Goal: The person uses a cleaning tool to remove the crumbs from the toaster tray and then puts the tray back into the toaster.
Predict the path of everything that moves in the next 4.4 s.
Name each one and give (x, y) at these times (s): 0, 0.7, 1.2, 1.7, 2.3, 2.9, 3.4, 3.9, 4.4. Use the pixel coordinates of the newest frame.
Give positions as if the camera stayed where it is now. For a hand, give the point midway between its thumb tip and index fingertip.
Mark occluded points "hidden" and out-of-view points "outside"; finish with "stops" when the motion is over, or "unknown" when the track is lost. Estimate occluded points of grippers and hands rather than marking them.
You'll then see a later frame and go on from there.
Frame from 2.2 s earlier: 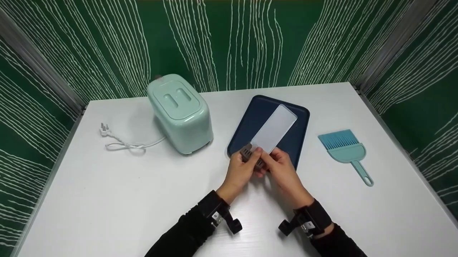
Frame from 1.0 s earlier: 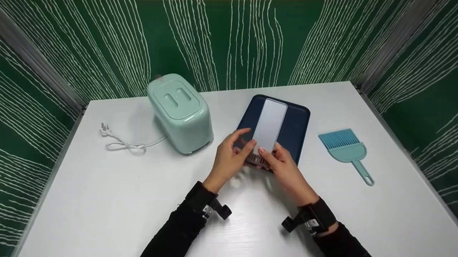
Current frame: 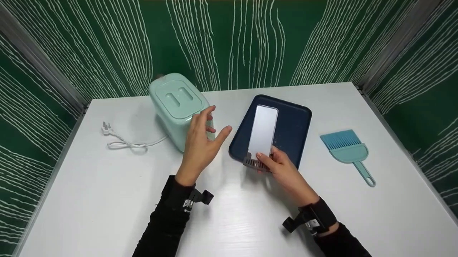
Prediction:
metal toaster crumb tray: (262, 136) (252, 144) (245, 151) (237, 160) (226, 172) (221, 171) (217, 170) (215, 169) (213, 166)
left hand: (233, 117) (204, 109) stops
right hand: (266, 152) (259, 159) (254, 166) (247, 176) (241, 186) (239, 186) (235, 184) (234, 182) (233, 179)

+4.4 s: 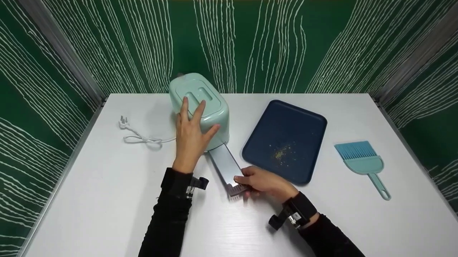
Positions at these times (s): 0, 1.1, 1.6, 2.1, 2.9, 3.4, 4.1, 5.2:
metal toaster crumb tray: (227, 167) (222, 161) (222, 160) (222, 159) (221, 158) (221, 156) (220, 154) (218, 152)
right hand: (246, 182) (237, 170) (237, 167) (236, 163) (237, 161) (237, 156) (234, 154) (228, 155)

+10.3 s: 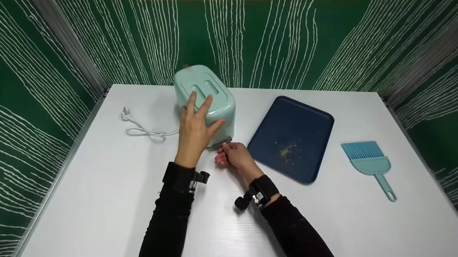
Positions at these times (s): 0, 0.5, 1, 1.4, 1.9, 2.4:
right hand: (229, 147) (229, 146) (228, 146) (227, 146) (227, 147) (241, 144)

